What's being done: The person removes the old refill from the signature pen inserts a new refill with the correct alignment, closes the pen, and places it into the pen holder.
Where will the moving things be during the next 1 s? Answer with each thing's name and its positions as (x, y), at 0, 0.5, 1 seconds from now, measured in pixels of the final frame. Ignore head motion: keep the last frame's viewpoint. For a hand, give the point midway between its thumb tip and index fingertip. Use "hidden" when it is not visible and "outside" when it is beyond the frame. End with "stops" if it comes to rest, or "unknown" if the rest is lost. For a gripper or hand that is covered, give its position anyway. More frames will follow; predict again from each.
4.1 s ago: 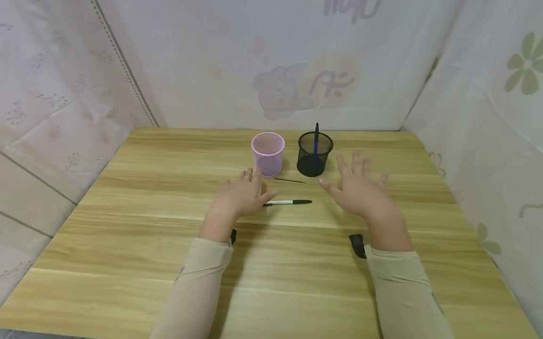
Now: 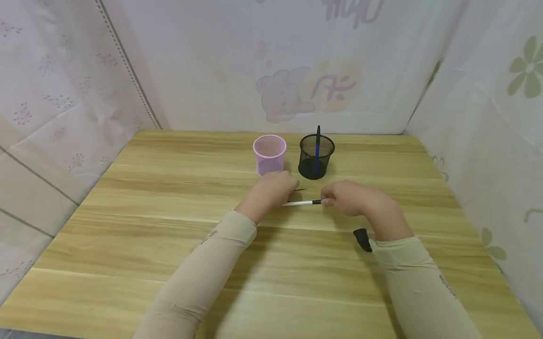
left hand: (298, 192) (301, 191) (290, 144)

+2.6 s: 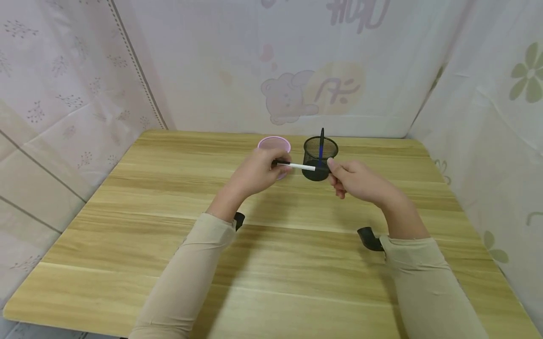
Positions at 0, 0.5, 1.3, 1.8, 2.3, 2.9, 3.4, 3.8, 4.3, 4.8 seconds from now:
left hand: (300, 169) (298, 165) (291, 166) stops

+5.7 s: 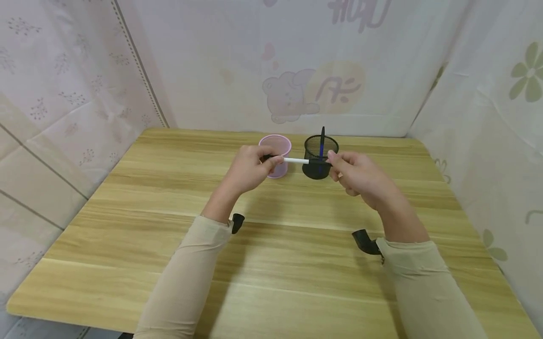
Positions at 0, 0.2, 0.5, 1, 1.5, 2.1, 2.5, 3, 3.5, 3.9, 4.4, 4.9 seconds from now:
white pen barrel with black clip: (287, 160) (287, 160) (287, 160) (286, 160) (286, 160) (284, 158) (283, 157) (276, 156) (270, 157) (267, 157) (266, 175) (253, 199)
black pen grip section: (321, 161) (322, 163) (322, 164) (321, 162) (321, 162) (321, 159) (326, 160) (332, 159) (337, 158) stops
left hand: (289, 163) (289, 163) (290, 163) (289, 164) (289, 163) (288, 162) (287, 160) (281, 159) (276, 159) (273, 160) (271, 175) (257, 201)
right hand: (337, 164) (339, 164) (342, 163) (339, 167) (336, 167) (341, 167) (345, 164) (351, 163) (356, 161) stops

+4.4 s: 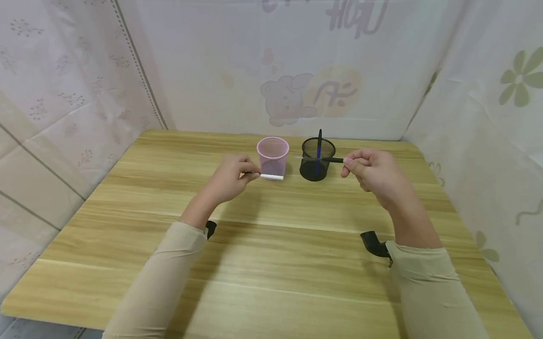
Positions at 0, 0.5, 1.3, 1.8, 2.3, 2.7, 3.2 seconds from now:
white pen barrel with black clip: (264, 176) (251, 199) (249, 208) stops
thin black pen refill: (312, 159) (309, 160) (310, 160) (308, 160) (305, 159) (301, 156) (285, 141)
left hand: (269, 176) (255, 202) (253, 211) (269, 188) (296, 161) (292, 153) (272, 132)

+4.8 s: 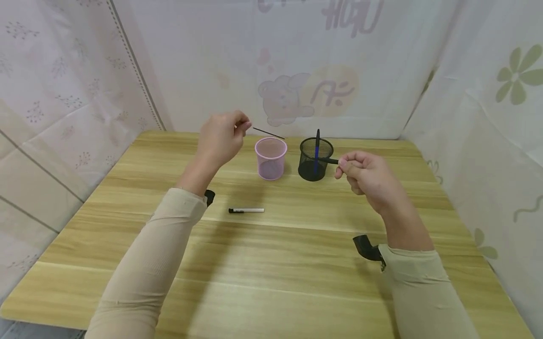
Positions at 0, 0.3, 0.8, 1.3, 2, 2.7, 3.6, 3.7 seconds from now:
thin black pen refill: (268, 133) (270, 149) (284, 170) (289, 186) stops
left hand: (259, 125) (263, 141) (279, 164) (282, 180) (284, 186) (293, 168) (275, 157) (274, 155)

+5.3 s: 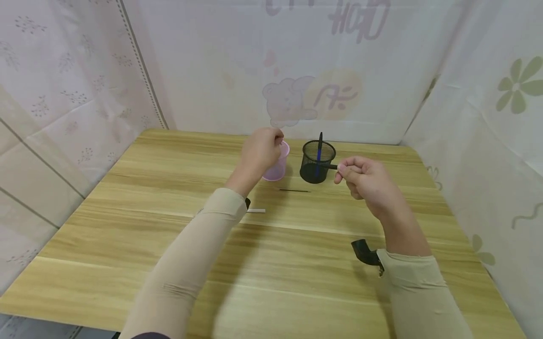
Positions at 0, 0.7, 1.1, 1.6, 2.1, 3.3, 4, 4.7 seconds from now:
white pen barrel with black clip: (250, 211) (250, 211) (250, 211) (250, 211) (250, 211) (250, 211) (258, 213) (263, 214)
black pen grip section: (331, 167) (331, 171) (326, 178) (325, 182) (329, 182) (316, 183) (335, 174) (337, 177)
thin black pen refill: hidden (264, 157) (283, 166) (309, 178) (308, 177) hidden (306, 169) (307, 172)
left hand: (290, 140) (274, 142) (286, 168) (313, 178) (310, 178) (322, 185) (283, 185) (268, 217)
right hand: (348, 169) (346, 177) (344, 181) (342, 183) (345, 183) (332, 184) (346, 179) (348, 181)

